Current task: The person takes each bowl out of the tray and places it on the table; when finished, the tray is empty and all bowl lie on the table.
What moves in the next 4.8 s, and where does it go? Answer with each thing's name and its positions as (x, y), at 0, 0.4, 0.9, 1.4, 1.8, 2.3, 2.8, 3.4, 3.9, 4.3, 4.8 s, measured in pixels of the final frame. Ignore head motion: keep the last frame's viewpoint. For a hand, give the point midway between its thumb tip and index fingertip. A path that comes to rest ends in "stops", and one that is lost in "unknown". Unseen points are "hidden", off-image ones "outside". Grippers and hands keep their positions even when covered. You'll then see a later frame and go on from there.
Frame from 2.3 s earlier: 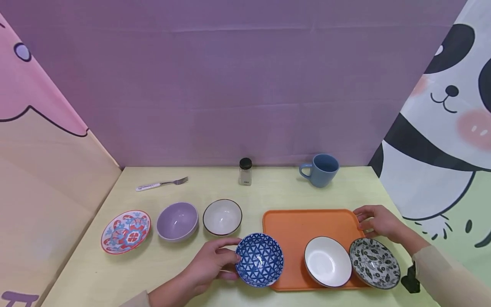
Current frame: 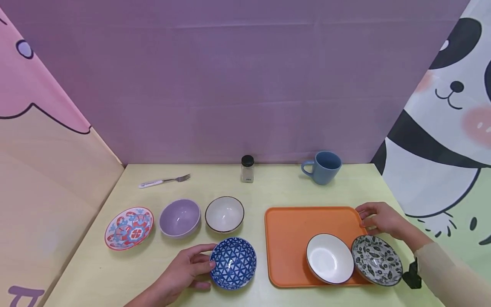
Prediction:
blue triangle-patterned bowl: (233, 263) (233, 263) (232, 246) stops
left hand: (211, 252) (208, 250) (213, 230) (243, 220) (268, 226) (287, 234) (297, 242) (306, 249) (307, 251) stops

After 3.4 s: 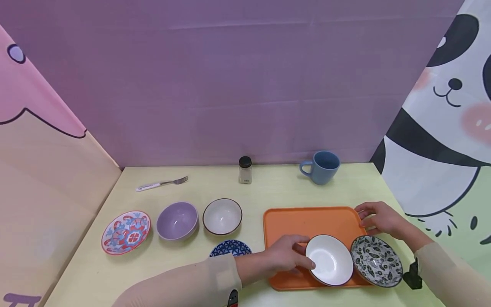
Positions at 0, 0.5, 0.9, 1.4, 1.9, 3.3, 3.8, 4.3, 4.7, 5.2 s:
wide white bowl with dark rim: (329, 260) (330, 260) (329, 260) (332, 264) (328, 263) (311, 252) (290, 246) (263, 242) (242, 239) (218, 241)
left hand: (305, 251) (306, 253) (307, 257) (307, 255) (304, 253) (282, 240) (262, 235) (237, 231) (217, 228) (194, 231)

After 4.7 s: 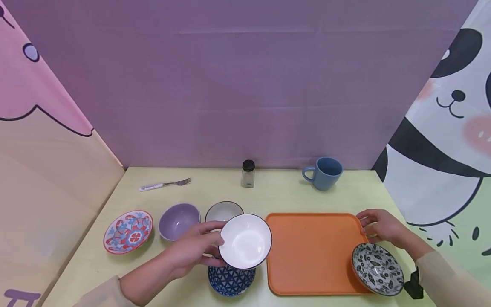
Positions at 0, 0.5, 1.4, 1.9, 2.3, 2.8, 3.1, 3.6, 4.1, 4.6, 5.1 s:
wide white bowl with dark rim: (245, 241) (220, 244) (183, 255) (175, 261) (173, 270) (173, 271) (174, 272) (174, 273) (175, 270) (177, 268) (181, 257)
left hand: (219, 230) (196, 232) (161, 248) (155, 257) (158, 264) (159, 269) (159, 270) (157, 270) (160, 269) (156, 269) (152, 258)

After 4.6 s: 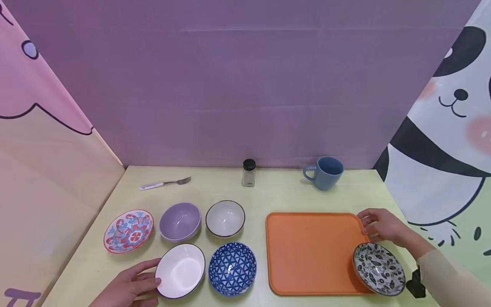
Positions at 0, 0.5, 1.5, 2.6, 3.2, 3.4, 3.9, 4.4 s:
wide white bowl with dark rim: (180, 271) (185, 262) stops
left hand: (157, 269) (153, 258) (211, 219) (272, 229) (295, 237) (300, 240) (315, 251) (325, 254)

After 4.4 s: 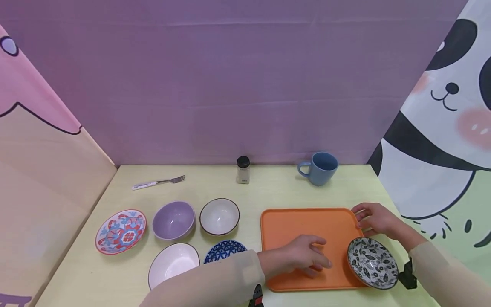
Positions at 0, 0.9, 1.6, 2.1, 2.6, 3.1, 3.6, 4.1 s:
black-and-white floral bowl: (373, 263) (373, 263) (373, 263) (373, 263) (373, 264) (369, 265) (364, 269) (357, 264)
left hand: (320, 250) (336, 251) (341, 257) (344, 258) (345, 257) (340, 256) (334, 258) (327, 252)

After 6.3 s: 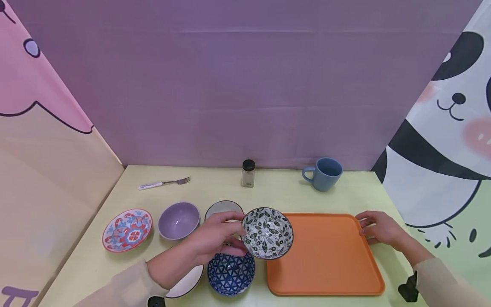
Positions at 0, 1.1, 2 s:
black-and-white floral bowl: (267, 233) (216, 231) (173, 241)
left hand: (240, 223) (189, 222) (146, 235)

